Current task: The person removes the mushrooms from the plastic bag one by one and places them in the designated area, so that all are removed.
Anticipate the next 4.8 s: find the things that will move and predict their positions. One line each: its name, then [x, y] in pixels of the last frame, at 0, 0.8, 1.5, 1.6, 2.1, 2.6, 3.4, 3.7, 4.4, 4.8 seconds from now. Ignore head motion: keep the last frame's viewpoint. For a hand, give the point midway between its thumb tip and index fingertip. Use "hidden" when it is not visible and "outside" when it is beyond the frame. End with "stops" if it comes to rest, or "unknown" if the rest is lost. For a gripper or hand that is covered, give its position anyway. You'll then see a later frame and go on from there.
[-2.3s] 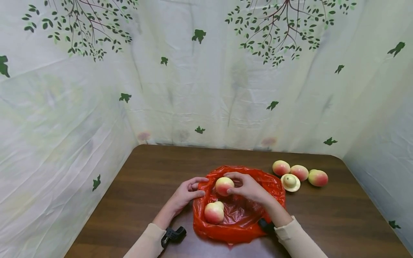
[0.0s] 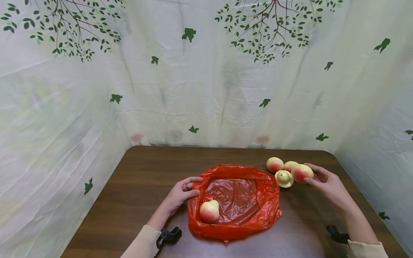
red and yellow toy mushroom: [302, 173] [304, 181] [303, 185] stops
right hand: [298, 171] [300, 179] [297, 182] [297, 183] [297, 183] [297, 174] [249, 171] [230, 176] [204, 199] [201, 209]

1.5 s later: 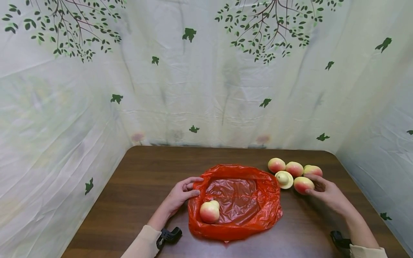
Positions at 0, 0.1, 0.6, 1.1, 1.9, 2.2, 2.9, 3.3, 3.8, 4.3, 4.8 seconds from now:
red and yellow toy mushroom: [210, 211] [210, 211] [210, 211] [210, 211] [210, 211] [210, 211] [210, 211] [209, 212] [210, 210] [233, 204] [272, 193]
right hand: [297, 183] [297, 183] [297, 183] [298, 174] [249, 171] [230, 177] [204, 199] [201, 209] [202, 207] [227, 201] [268, 192]

